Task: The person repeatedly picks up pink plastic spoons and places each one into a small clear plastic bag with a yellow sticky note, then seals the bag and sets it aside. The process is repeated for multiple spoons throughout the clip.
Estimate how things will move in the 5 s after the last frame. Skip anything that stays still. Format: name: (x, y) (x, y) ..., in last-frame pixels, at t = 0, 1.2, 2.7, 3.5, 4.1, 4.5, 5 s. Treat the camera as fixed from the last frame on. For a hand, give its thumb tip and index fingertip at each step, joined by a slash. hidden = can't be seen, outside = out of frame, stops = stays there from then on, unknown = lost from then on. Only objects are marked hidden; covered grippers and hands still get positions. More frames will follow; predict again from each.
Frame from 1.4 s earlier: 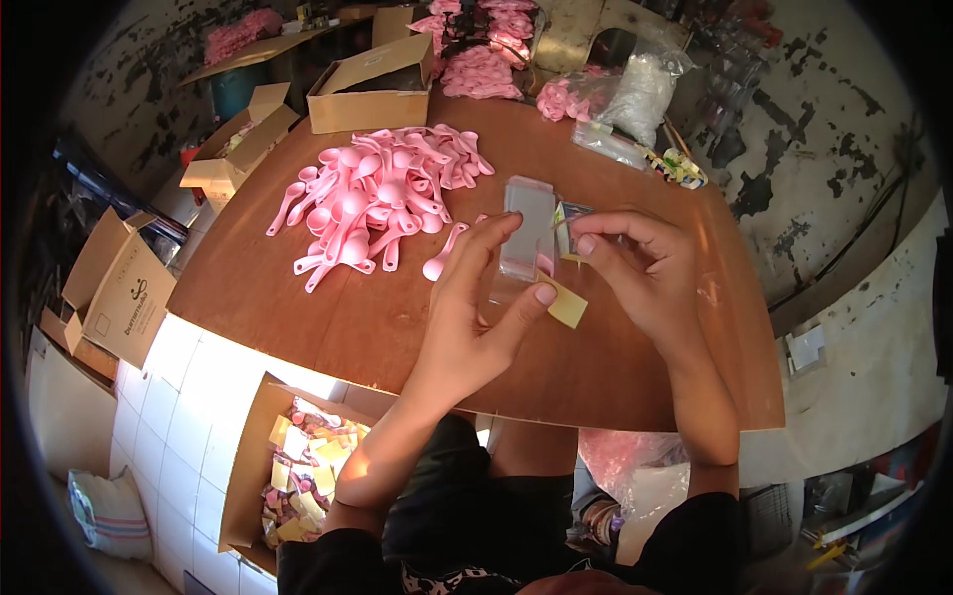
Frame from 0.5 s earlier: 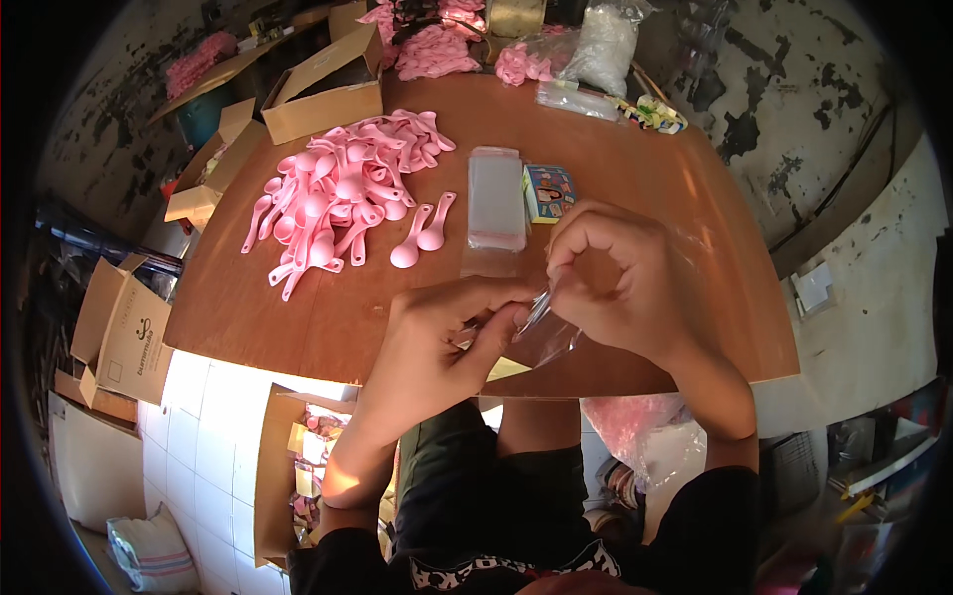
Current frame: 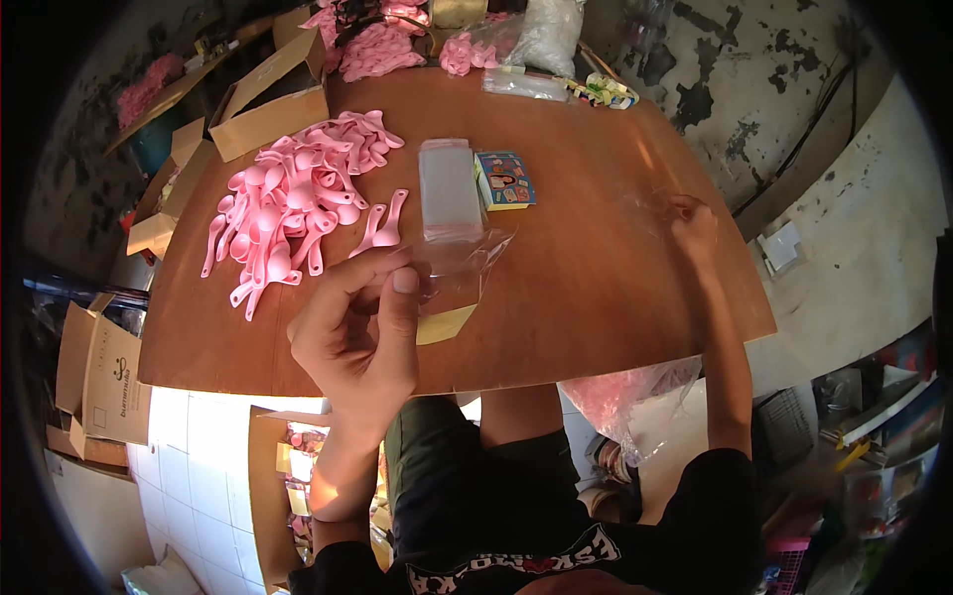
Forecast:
clear bag with pink spoon and yellow card: (450, 292) (467, 289) (470, 310) hidden hidden hidden hidden
clear plastic bag: hidden hidden hidden (450, 250) (441, 250) (443, 274) (441, 297)
left hand: (412, 269)/(411, 249) (462, 272)/(446, 228) (419, 275)/(436, 261) (369, 465)/(358, 433) (452, 402)/(452, 373) (419, 314)/(415, 282) (428, 294)/(425, 282)
right hand: (672, 211)/(670, 204) (493, 259)/(478, 233) (507, 267)/(493, 266) (487, 276)/(483, 258) (467, 276)/(470, 266) (469, 294)/(473, 289) (510, 215)/(504, 199)

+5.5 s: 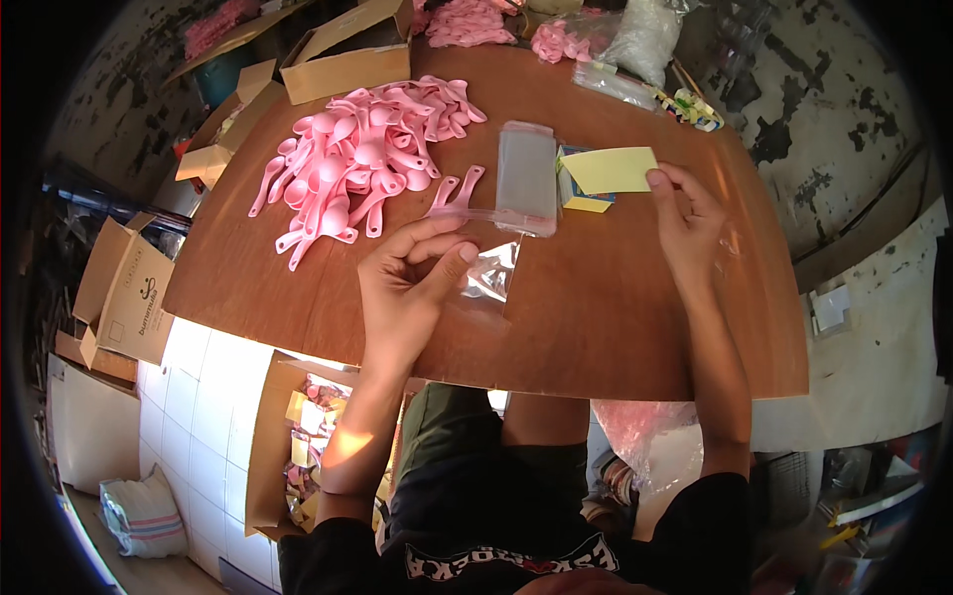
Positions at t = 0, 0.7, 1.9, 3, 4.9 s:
pink plastic spoon: (465, 193) (465, 193) (465, 193) (574, 229) (480, 350)
clear plastic bag: (484, 268) (500, 304) (460, 326) (476, 293) (476, 370)
yellow-backed printed card: (609, 170) (556, 239) (451, 355) (472, 321) (466, 401)
left hand: (468, 250)/(459, 223) (524, 282)/(519, 241) (476, 327)/(463, 274) (493, 292)/(464, 233) (478, 364)/(474, 318)
right hand: (642, 182)/(643, 173) (605, 224)/(610, 201) (502, 256)/(484, 258) (627, 200)/(623, 185) (522, 308)/(505, 307)

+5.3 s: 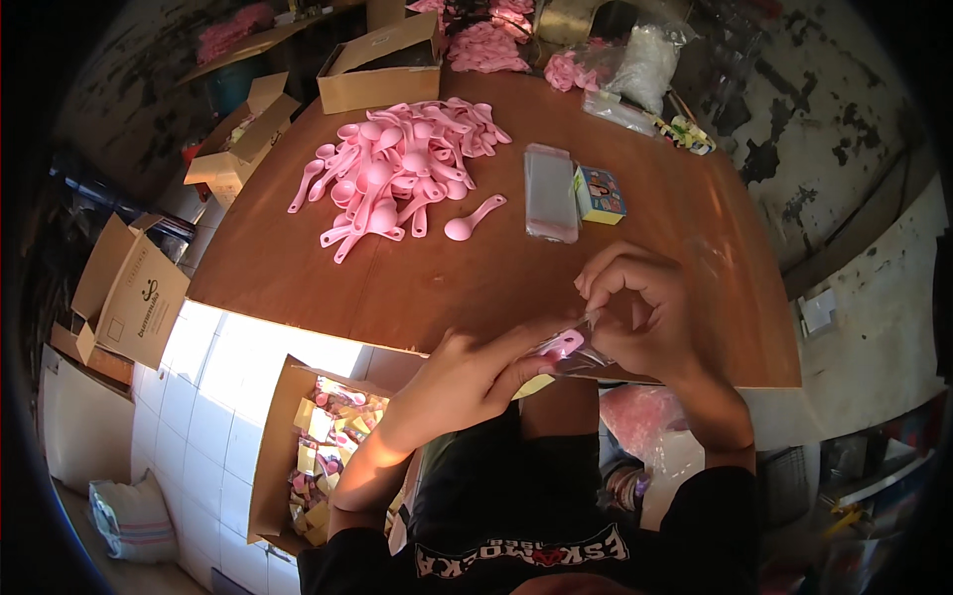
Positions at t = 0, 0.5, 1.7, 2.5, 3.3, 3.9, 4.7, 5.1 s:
pink plastic spoon: (557, 348) (502, 287) (547, 251) (543, 252) (549, 257) (555, 252) (552, 254) hidden
clear plastic bag: (563, 357) (511, 301) (564, 263) (553, 271) (556, 270) (555, 282) (561, 292) (560, 300)
yellow-backed printed card: (533, 384) (514, 341) (557, 288) (546, 297) (554, 295) (552, 294) (556, 300) (553, 307)
left hand: (547, 367)/(561, 320) (507, 307)/(488, 260) (560, 279)/(543, 229) (537, 237)/(530, 219) (523, 201)/(530, 199) (538, 257)/(548, 246) (528, 262)/(543, 249) (527, 271)/(544, 261)
right hand: (602, 315)/(602, 309) (726, 244)/(724, 235) (586, 214)/(566, 208) (575, 264)/(566, 255) (581, 265)/(572, 259) (586, 259)/(580, 251) (591, 260)/(581, 253) (591, 270)/(578, 263)

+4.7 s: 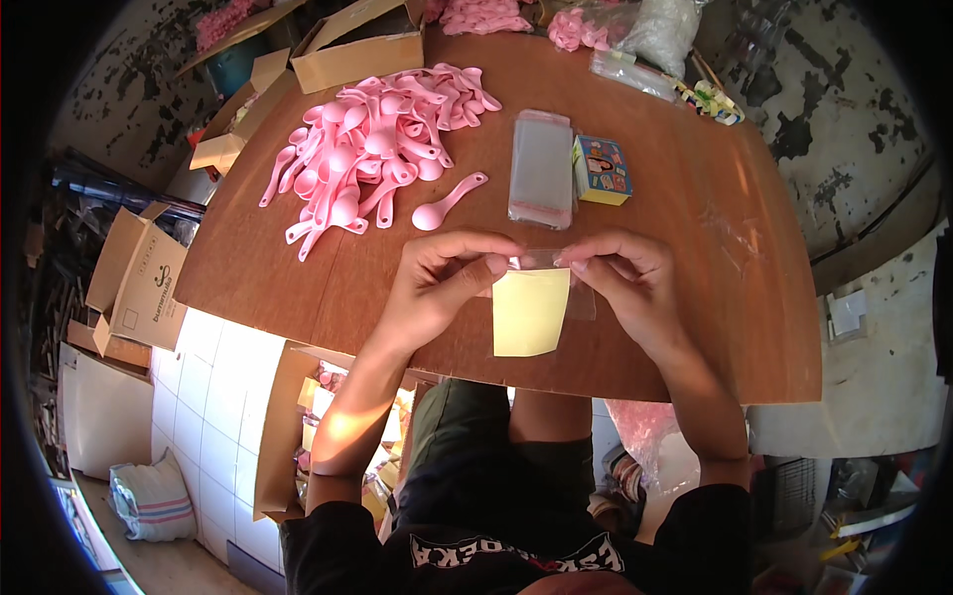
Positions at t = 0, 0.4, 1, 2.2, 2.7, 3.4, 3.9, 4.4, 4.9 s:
clear plastic bag: (536, 302) (534, 311) (516, 311) hidden hidden hidden hidden hidden hidden
clear plastic bag: hidden hidden hidden (542, 173) (537, 200) (489, 170) (504, 211) (503, 218) (508, 234)
yellow-backed printed card: (602, 167) (602, 167) (602, 167) (602, 167) (602, 167) (610, 161) (555, 165) (553, 172) (554, 184)
left hand: (496, 264)/(515, 247) (494, 276)/(514, 264) (498, 310)/(497, 277) (507, 268)/(520, 233) (508, 212)/(521, 182) (481, 182)/(485, 156) (499, 204)/(497, 146) (505, 214)/(500, 148) (508, 215)/(503, 154)
right hand: (577, 261)/(565, 253) (578, 273)/(559, 265) (542, 311)/(543, 268) (539, 242)/(556, 200) (543, 252)/(538, 226) (636, 179)/(638, 171) (602, 140)/(601, 134) (601, 150)/(603, 140) (597, 157)/(597, 148)

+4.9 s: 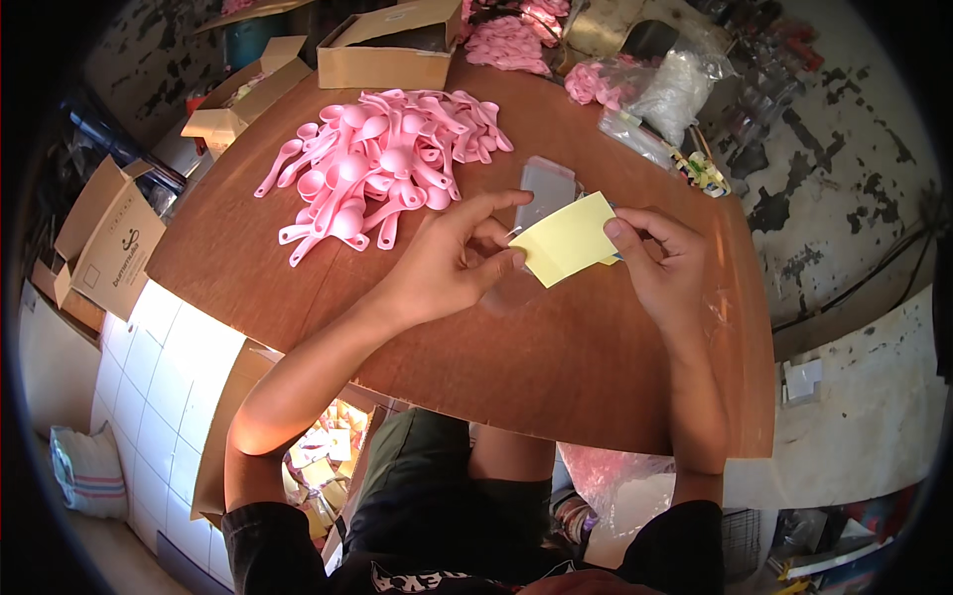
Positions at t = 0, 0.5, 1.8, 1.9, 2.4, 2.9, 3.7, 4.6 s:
pink plastic spoon: (450, 236) (450, 236) (450, 236) (447, 235) (583, 245) (645, 265) (581, 299) (653, 164)
clear plastic bag: (514, 280) (524, 264) (497, 327) (499, 325) (526, 276) (513, 299) (511, 338) (649, 168)
yellow-backed printed card: (566, 239) (517, 274) (481, 345) (479, 347) (510, 295) (491, 313) (498, 345) (624, 176)
left hand: (518, 261)/(523, 201) (524, 254)/(531, 207) (511, 341)/(520, 305) (514, 343)/(523, 306) (544, 286)/(547, 253) (527, 313)/(530, 284) (537, 344)/(555, 296) (521, 258)/(522, 217)
right hand: (612, 222)/(611, 213) (561, 261)/(563, 245) (510, 227)/(494, 203) (485, 224)/(467, 203) (577, 251)/(572, 236) (688, 267)/(682, 250) (617, 286)/(622, 274) (708, 168)/(712, 152)

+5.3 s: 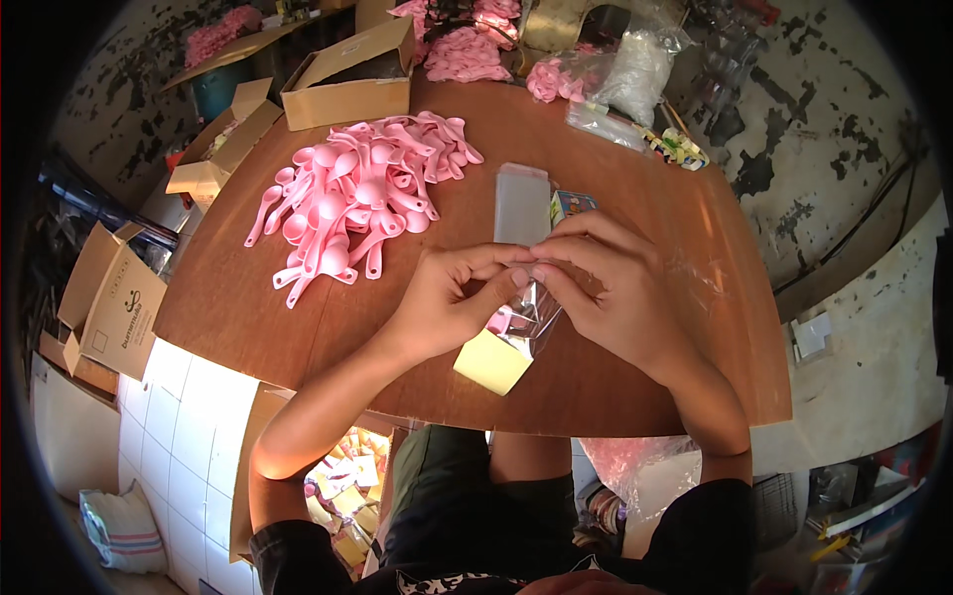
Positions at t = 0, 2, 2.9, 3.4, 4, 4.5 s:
pink plastic spoon: (500, 318) (503, 293) (545, 262) (516, 271) (524, 291) (522, 291)
clear plastic bag: (509, 330) (508, 301) (545, 255) (529, 285) (535, 308) (533, 325)
yellow-backed printed card: (493, 361) (492, 332) (541, 289) (526, 313) (529, 336) (530, 341)
left hand: (523, 276)/(534, 259) (480, 255)/(495, 226) (490, 280)/(449, 169) (527, 295)/(528, 252) (514, 277)/(530, 272) (510, 277)/(526, 265)
right hand: (548, 264)/(543, 253) (737, 282)/(739, 275) (560, 214)/(562, 205) (580, 255)/(572, 232) (566, 289)/(559, 280) (573, 285)/(563, 271)

